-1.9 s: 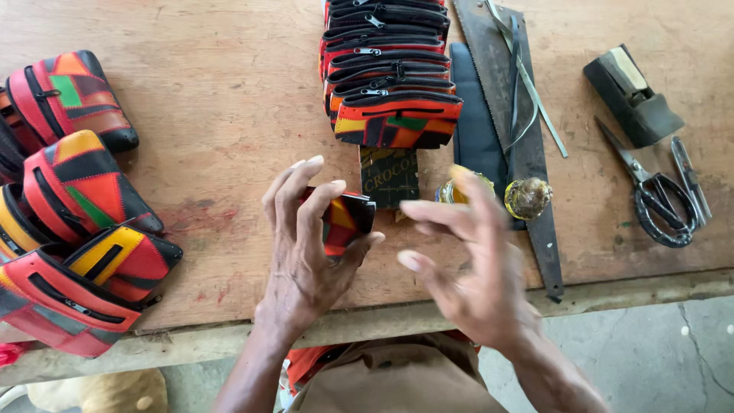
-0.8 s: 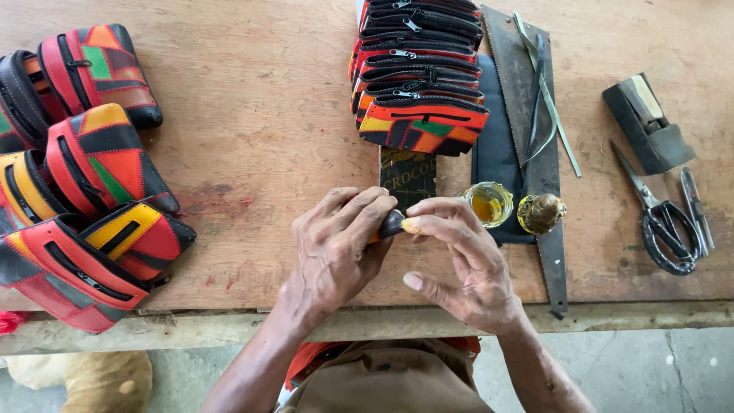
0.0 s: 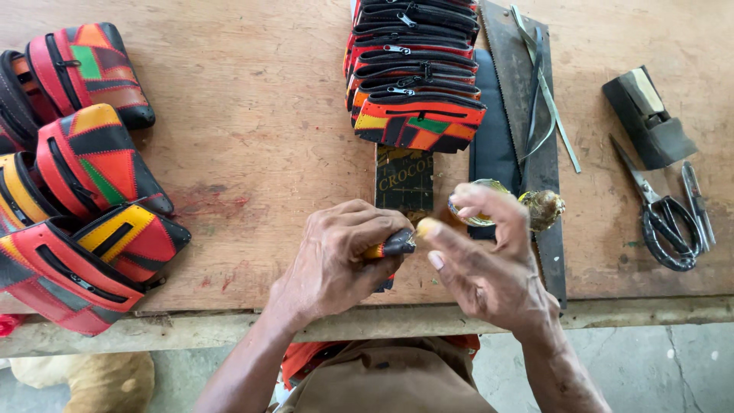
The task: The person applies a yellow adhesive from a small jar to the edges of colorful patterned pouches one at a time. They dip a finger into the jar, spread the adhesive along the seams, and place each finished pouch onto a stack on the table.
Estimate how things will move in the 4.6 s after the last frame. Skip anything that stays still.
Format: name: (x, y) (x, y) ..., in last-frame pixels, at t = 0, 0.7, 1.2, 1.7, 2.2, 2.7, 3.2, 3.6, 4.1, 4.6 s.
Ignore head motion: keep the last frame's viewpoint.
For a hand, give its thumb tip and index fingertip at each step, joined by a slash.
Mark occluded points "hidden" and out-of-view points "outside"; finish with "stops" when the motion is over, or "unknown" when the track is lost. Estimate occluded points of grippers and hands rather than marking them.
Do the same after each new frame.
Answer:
patchwork zip pouch: (387, 247) (383, 254) (404, 250) (406, 237) (437, 244) (392, 224) (397, 224) (405, 227) (407, 230) (403, 246)
left hand: (397, 260)/(406, 229) (402, 271)/(415, 216) (391, 261)/(411, 190) (435, 257)/(410, 177) (469, 276)/(430, 185) (417, 252)/(393, 177) (407, 241)/(405, 200) (409, 240)/(413, 202) (406, 242)/(411, 202) (421, 269)/(422, 225)
right hand: (436, 250)/(430, 227) (546, 320)/(562, 245) (437, 256)/(485, 172) (438, 255)/(486, 178) (466, 266)/(508, 194) (493, 253)/(499, 207) (502, 261)/(513, 227) (452, 298)/(468, 227) (436, 270)/(446, 226) (442, 272)/(446, 228)

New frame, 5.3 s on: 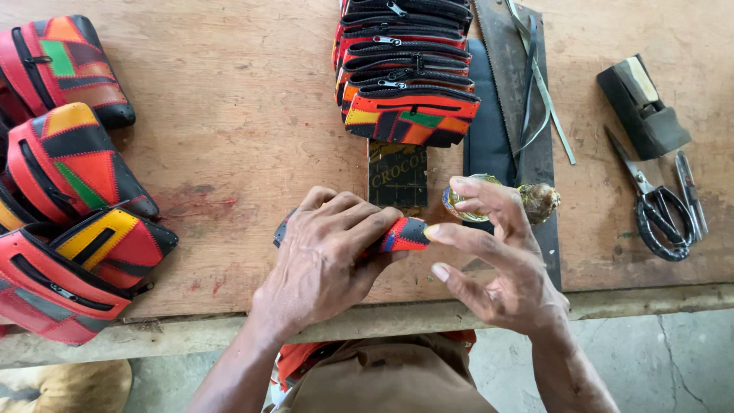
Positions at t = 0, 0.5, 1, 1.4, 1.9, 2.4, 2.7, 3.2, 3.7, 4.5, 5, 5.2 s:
patchwork zip pouch: (390, 236) (390, 236) (392, 246) (388, 247) (350, 219) (329, 202) (326, 202) (385, 194) (363, 212) (388, 229) (366, 227) (364, 227)
left hand: (401, 256)/(398, 217) (399, 257)/(397, 218) (404, 272)/(404, 224) (408, 273)/(405, 222) (303, 231)/(359, 171) (278, 185)/(329, 141) (267, 183)/(327, 137) (418, 272)/(375, 190) (411, 243)/(394, 197) (425, 257)/(410, 193) (397, 236)/(406, 208) (396, 241)/(403, 208)
right hand: (437, 269)/(434, 235) (440, 264)/(440, 224) (435, 261)/(447, 207) (436, 294)/(431, 248) (615, 303)/(675, 215) (415, 263)/(487, 196) (417, 256)/(484, 171) (448, 236)/(516, 171) (490, 254)/(495, 202) (503, 257)/(514, 221) (443, 300)/(451, 236) (429, 294)/(433, 236)

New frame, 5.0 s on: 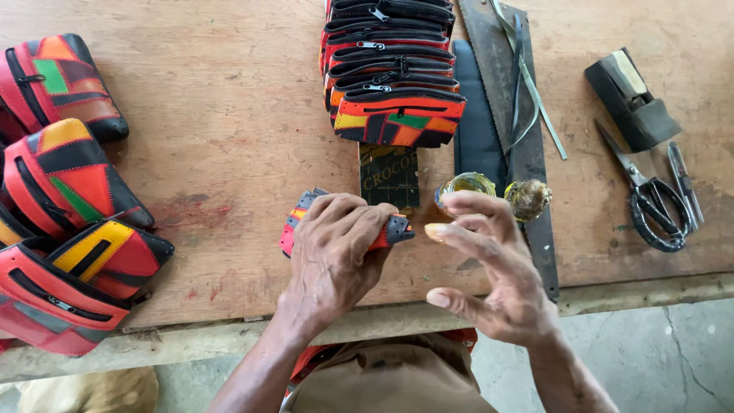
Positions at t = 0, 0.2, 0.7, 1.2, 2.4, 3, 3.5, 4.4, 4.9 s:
patchwork zip pouch: (356, 229) (353, 230) (344, 229) (367, 250) (388, 243) (390, 287) (386, 259) (385, 248) (383, 248)
left hand: (387, 238)/(393, 210) (386, 243)/(390, 209) (379, 239)/(384, 208) (400, 266)/(398, 238) (404, 286)/(384, 216) (417, 293)/(420, 223) (406, 260)/(403, 213) (399, 252)/(398, 206) (401, 250)/(398, 208)
right hand: (433, 297)/(437, 235) (419, 293)/(420, 235) (425, 256)/(418, 224) (429, 259)/(417, 230) (420, 241)/(471, 160) (459, 233)/(470, 172) (463, 240)/(465, 199) (424, 303)/(423, 233) (419, 278)/(426, 224)

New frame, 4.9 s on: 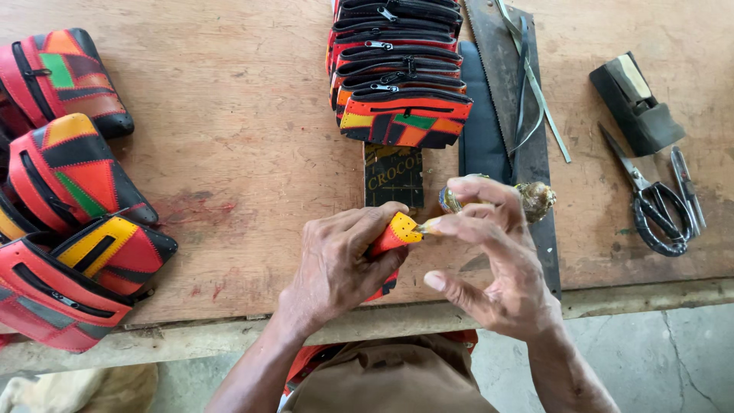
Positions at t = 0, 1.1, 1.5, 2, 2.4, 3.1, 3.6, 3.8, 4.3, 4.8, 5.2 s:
patchwork zip pouch: (388, 247) (378, 292) (375, 286) (378, 266) (386, 244) (382, 270) (381, 263) (378, 260) (366, 234) (470, 209) (462, 209)
left hand: (406, 249)/(404, 206) (415, 284)/(419, 229) (396, 299)/(430, 224) (402, 291)/(418, 200) (414, 262)/(399, 176) (385, 253)/(385, 225) (386, 256)/(386, 233) (388, 243)/(380, 221) (331, 179)/(319, 154) (300, 159)/(303, 144) (326, 160)/(332, 152)
right hand: (424, 277)/(433, 223) (437, 329)/(408, 240) (445, 339)/(430, 246) (420, 344)/(411, 265) (421, 266)/(460, 194) (427, 258)/(439, 213) (433, 259)/(422, 239) (508, 253)/(517, 253) (429, 294)/(434, 286) (514, 236)/(533, 227) (497, 230)/(524, 219)

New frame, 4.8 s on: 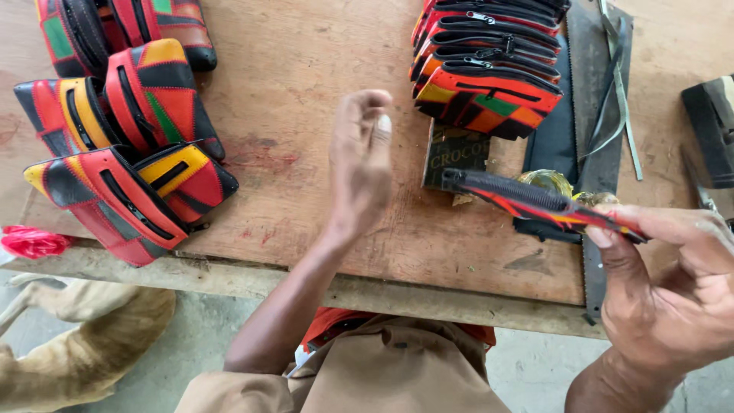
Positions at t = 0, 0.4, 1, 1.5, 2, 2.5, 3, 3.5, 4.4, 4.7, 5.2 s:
patchwork zip pouch: (537, 206) (528, 204) (513, 208) (497, 136) (491, 122) (470, 109) stops
left hand: (382, 120)/(387, 105) (416, 123)/(425, 115) (389, 109)/(416, 97) (479, 114)/(532, 81) (500, 113)/(553, 86) (422, 45)/(414, 31) (393, 66)/(388, 64) (390, 66)/(384, 64) (381, 68)/(378, 65) (379, 62)/(374, 57) (378, 63)/(373, 61)
right hand: (598, 237)/(623, 231) (581, 228)/(614, 221) (568, 234)/(676, 192) (667, 208)/outside (639, 229)/(703, 201) (530, 263)/(567, 236) (476, 250)/(486, 219) (476, 247)/(481, 219) (467, 258)/(472, 231) stops

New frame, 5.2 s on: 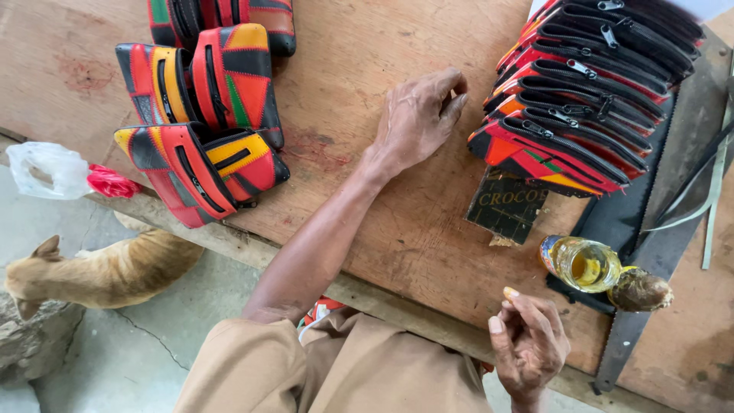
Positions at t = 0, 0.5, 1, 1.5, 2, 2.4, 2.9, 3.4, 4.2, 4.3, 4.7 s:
small glass glue jar: (581, 263) (581, 263) (581, 263) (605, 284) (585, 283) (582, 278) (559, 301) (548, 268) (493, 239) (485, 230) (471, 220)
yellow jar lid with crusted knob: (639, 290) (639, 290) (639, 290) outside (667, 288) (653, 283) (629, 308) (597, 265) (508, 204) (503, 196) (493, 172)
left hand: (462, 97)/(457, 93) (465, 101)/(468, 89) (555, 295)/(575, 235) (622, 342)/(648, 277) (626, 330)/(640, 296) (629, 328)/(628, 293) (605, 333)/(627, 317) (571, 333)/(613, 278) (574, 299)/(561, 211) (566, 290)/(552, 202) (550, 268)/(544, 188)
right hand: (498, 314)/(512, 293) (505, 322)/(530, 297) (649, 345)/outside outside (680, 346)/outside (651, 332)/outside (637, 360)/(729, 285) (634, 352)/(690, 251) (556, 289)/(604, 221) (577, 291)/(602, 210) (581, 270)/(575, 190)

